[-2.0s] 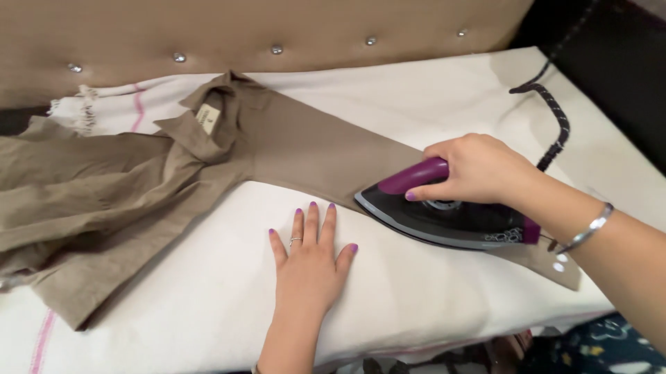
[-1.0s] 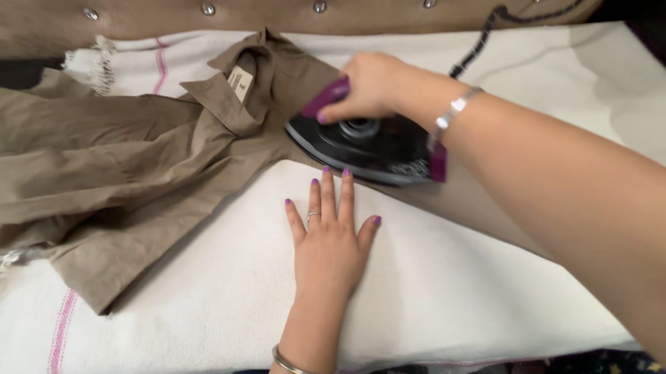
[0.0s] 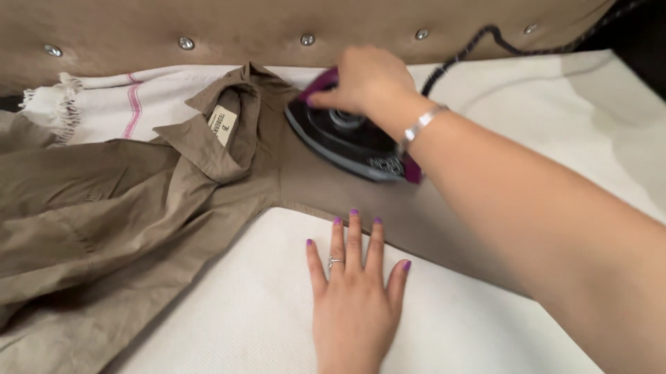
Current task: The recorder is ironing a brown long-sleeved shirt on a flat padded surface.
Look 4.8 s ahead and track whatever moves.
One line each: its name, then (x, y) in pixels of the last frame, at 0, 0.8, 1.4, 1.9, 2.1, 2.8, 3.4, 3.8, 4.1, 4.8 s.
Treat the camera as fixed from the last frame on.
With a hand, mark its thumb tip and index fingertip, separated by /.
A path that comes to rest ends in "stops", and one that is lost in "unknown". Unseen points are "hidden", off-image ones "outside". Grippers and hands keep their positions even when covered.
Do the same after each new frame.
black and purple iron: (349, 130) (403, 209) (319, 155) (445, 220) (514, 252) (395, 125) (562, 212) outside outside outside
left hand: (404, 263)/(373, 222) (382, 245)/(339, 205) (385, 240)/(345, 200) (389, 245)/(349, 206) (406, 255)/(373, 220) (406, 247)/(375, 216) (456, 292)/(432, 247) (556, 322)/(523, 265) (561, 315)/(526, 256) (566, 304)/(527, 248)
right hand: (313, 105)/(352, 87) (366, 199)/(376, 172) (278, 140)/(309, 115) (397, 202)/(418, 179) (452, 230)/(474, 205) (359, 104)/(385, 80) (517, 193)/(535, 170) outside outside outside

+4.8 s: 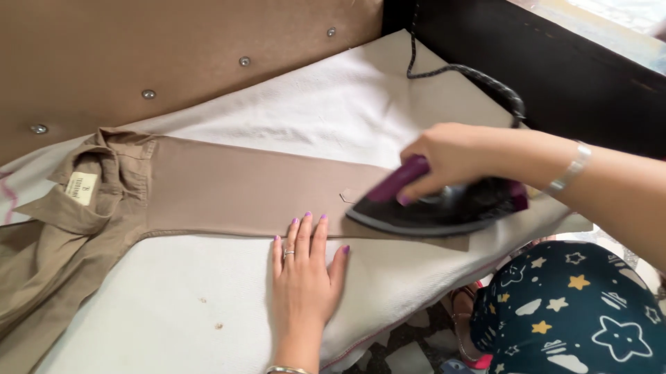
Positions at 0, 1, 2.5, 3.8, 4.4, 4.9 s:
black and purple iron: (439, 202) (459, 104) (332, 230) stops
brown long-sleeved shirt: (140, 213) (140, 213) (125, 231) (93, 312) (75, 362) outside
left hand: (346, 248)/(320, 217) (400, 231)/(380, 210) (384, 232)/(365, 208) (196, 355)/(167, 309) outside/(168, 365) outside
right hand: (403, 204)/(417, 184) (413, 105)/(446, 88) (390, 195)/(389, 171) (326, 332)/(297, 322) (209, 316)/(198, 278) outside

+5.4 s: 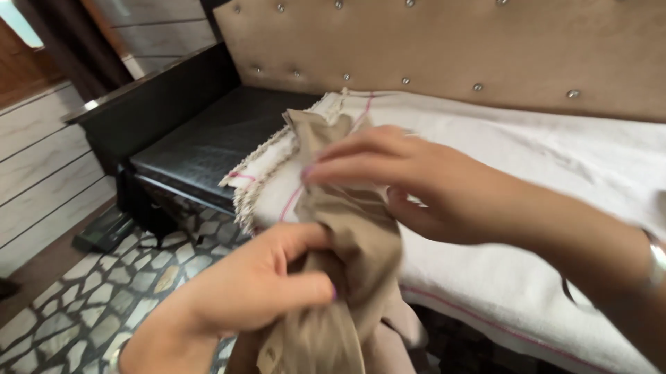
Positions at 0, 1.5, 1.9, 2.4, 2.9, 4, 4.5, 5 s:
brown long-sleeved shirt: (343, 255) (222, 251) (352, 316) (291, 288) (318, 70) (409, 168) (400, 168) (396, 171)
left hand: (325, 284)/(357, 256) outside (295, 287)/(308, 250) (180, 238)/(198, 226) (224, 48)/(223, 42) (486, 192)/(478, 176) (372, 205)/(359, 200) (316, 186)/(318, 192)
right hand: (370, 197)/(321, 169) (567, 148)/(510, 130) (560, 222)/(517, 212) (554, 279)/(502, 259) (611, 118)/(601, 85) outside outside (556, 262)/(549, 244)

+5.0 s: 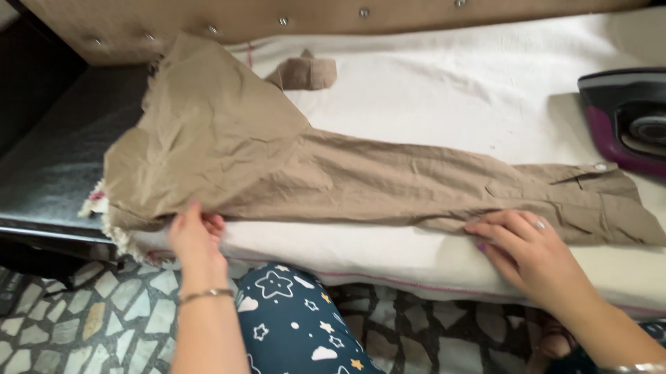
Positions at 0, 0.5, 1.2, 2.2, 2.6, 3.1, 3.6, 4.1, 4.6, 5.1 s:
brown long-sleeved shirt: (281, 166) (279, 167) (322, 168) (340, 161) (351, 156) (317, 160) (273, 174) (248, 166) (235, 148) (238, 159)
left hand: (192, 203)/(197, 210) (161, 203)/(149, 205) (529, 274)/(527, 225) (535, 254)/(538, 226) (547, 263)/(548, 225) (464, 252)/(462, 224) (210, 225)/(209, 229) (195, 223)/(201, 231) (172, 217)/(190, 224) (165, 205)/(177, 211)
right hand: (482, 252)/(472, 232) (480, 247)/(473, 235) (590, 185)/(581, 177) (626, 195)/(639, 201) (630, 241)/(631, 240) (619, 227)/(632, 216) (468, 275)/(457, 260) (290, 126)/(294, 124) (269, 108)/(272, 109) (258, 230)/(258, 214)

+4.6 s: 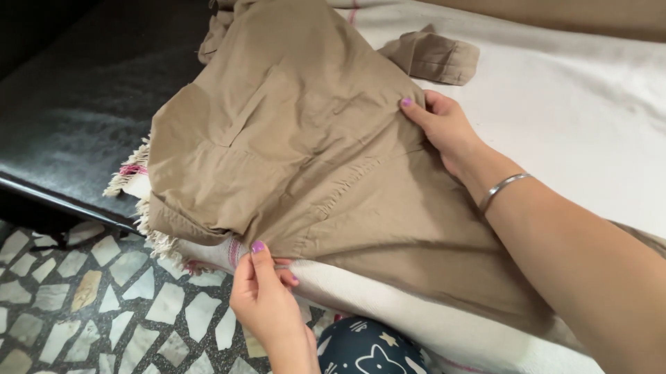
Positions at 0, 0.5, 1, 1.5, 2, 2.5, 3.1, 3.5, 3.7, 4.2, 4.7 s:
brown long-sleeved shirt: (354, 156) (369, 178) (380, 192) (377, 176) (380, 171) (375, 169) (375, 179) (353, 175) (354, 168) (373, 172) (394, 170)
left hand: (257, 244)/(278, 256) (253, 228)/(265, 236) (255, 242)/(239, 244) (313, 156)/(295, 150) (323, 162)/(310, 152) (306, 127)/(294, 124) (265, 223)/(243, 223) (322, 257)/(271, 218) (311, 260)/(282, 221) (321, 262)/(281, 221) (467, 198)/(446, 164)
right hand: (400, 101)/(394, 102) (415, 307)/(411, 278) (422, 320)/(423, 293) (409, 301)/(414, 291) (406, 294)/(414, 286) (406, 297)/(419, 288) (443, 235)/(436, 224) (407, 148)/(419, 160) (407, 139)/(415, 153) (468, 156)/(470, 145) outside

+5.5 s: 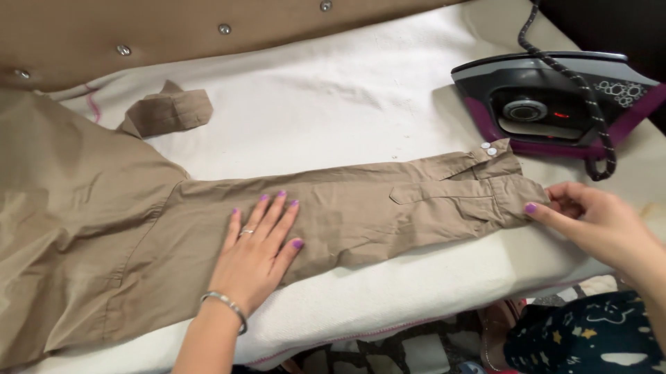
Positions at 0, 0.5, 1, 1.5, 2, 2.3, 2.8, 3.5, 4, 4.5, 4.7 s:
black and purple iron: (546, 105) (546, 105) (545, 114) (526, 90) stops
brown long-sleeved shirt: (177, 223) (183, 224) (207, 208) (257, 217) (273, 217) (273, 221) (251, 221) (185, 230) (153, 245) (146, 258) (128, 260)
left hand: (297, 244)/(292, 204) (333, 251)/(329, 205) (385, 239)/(379, 191) (407, 238)/(403, 193) (438, 228)/(434, 182) (444, 230)/(433, 180) (443, 229)/(432, 179) (137, 346)/(143, 332) (94, 319)/(108, 332) (84, 335)/(63, 356) (156, 293)/(142, 283)
right hand: (534, 211)/(545, 203) (559, 200)/(553, 190) (574, 156)/(548, 129) (536, 150)/(537, 140) (564, 151)/(568, 144) (581, 195)/(574, 179) (572, 202)/(567, 203) (468, 277)/(456, 253) (381, 277)/(374, 262) (391, 283)/(382, 272) (357, 264)/(345, 259)

